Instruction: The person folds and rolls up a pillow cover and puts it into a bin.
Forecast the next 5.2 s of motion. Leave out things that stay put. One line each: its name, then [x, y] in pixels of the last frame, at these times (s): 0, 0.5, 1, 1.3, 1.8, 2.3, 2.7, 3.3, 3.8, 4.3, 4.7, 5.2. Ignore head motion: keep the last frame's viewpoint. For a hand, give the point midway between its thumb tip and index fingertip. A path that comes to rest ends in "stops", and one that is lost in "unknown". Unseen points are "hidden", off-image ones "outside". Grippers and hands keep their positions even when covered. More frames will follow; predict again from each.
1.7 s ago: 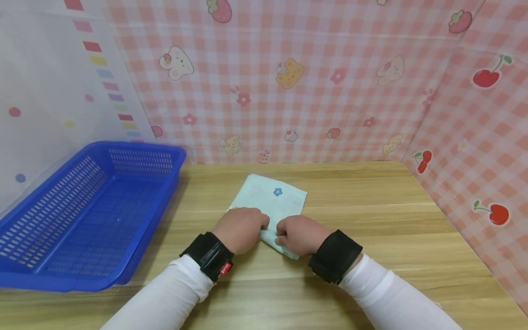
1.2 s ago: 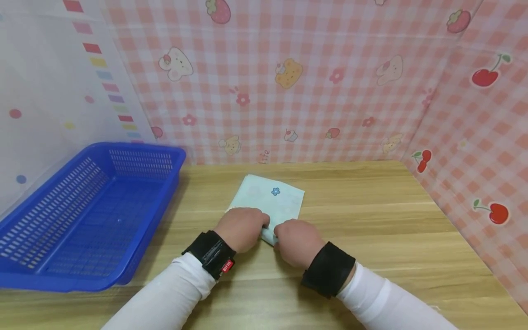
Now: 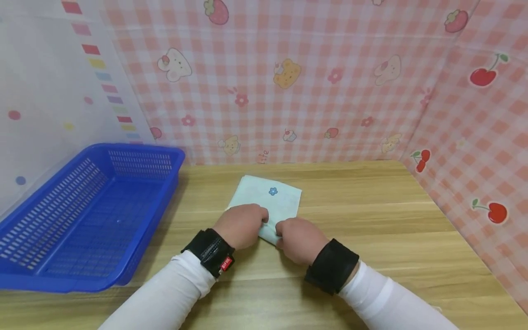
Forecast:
light blue patterned pillow cover: [266, 207] [266, 209] [265, 206] [265, 210] [267, 210] [266, 210] [266, 210] [265, 211] [255, 207] stops
left hand: [260, 223] [259, 226] [262, 223] [264, 229] [264, 228] [263, 230] [266, 226] [266, 229] [260, 226] [258, 227] [250, 222] [249, 217]
right hand: [278, 239] [283, 236] [281, 236] [279, 237] [278, 239] [278, 237] [277, 240] [277, 238] [275, 239] [268, 237] [270, 229] [268, 227]

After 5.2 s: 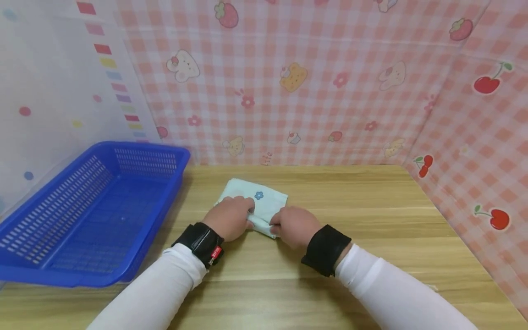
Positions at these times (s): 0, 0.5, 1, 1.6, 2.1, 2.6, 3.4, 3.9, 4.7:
light blue patterned pillow cover: [255, 206] [250, 205] [246, 204] [243, 203] [241, 204] [243, 206] [245, 212] stops
right hand: [271, 228] [270, 225] [271, 216] [267, 210] [266, 210] [263, 213] [262, 215] [264, 213] [261, 219]

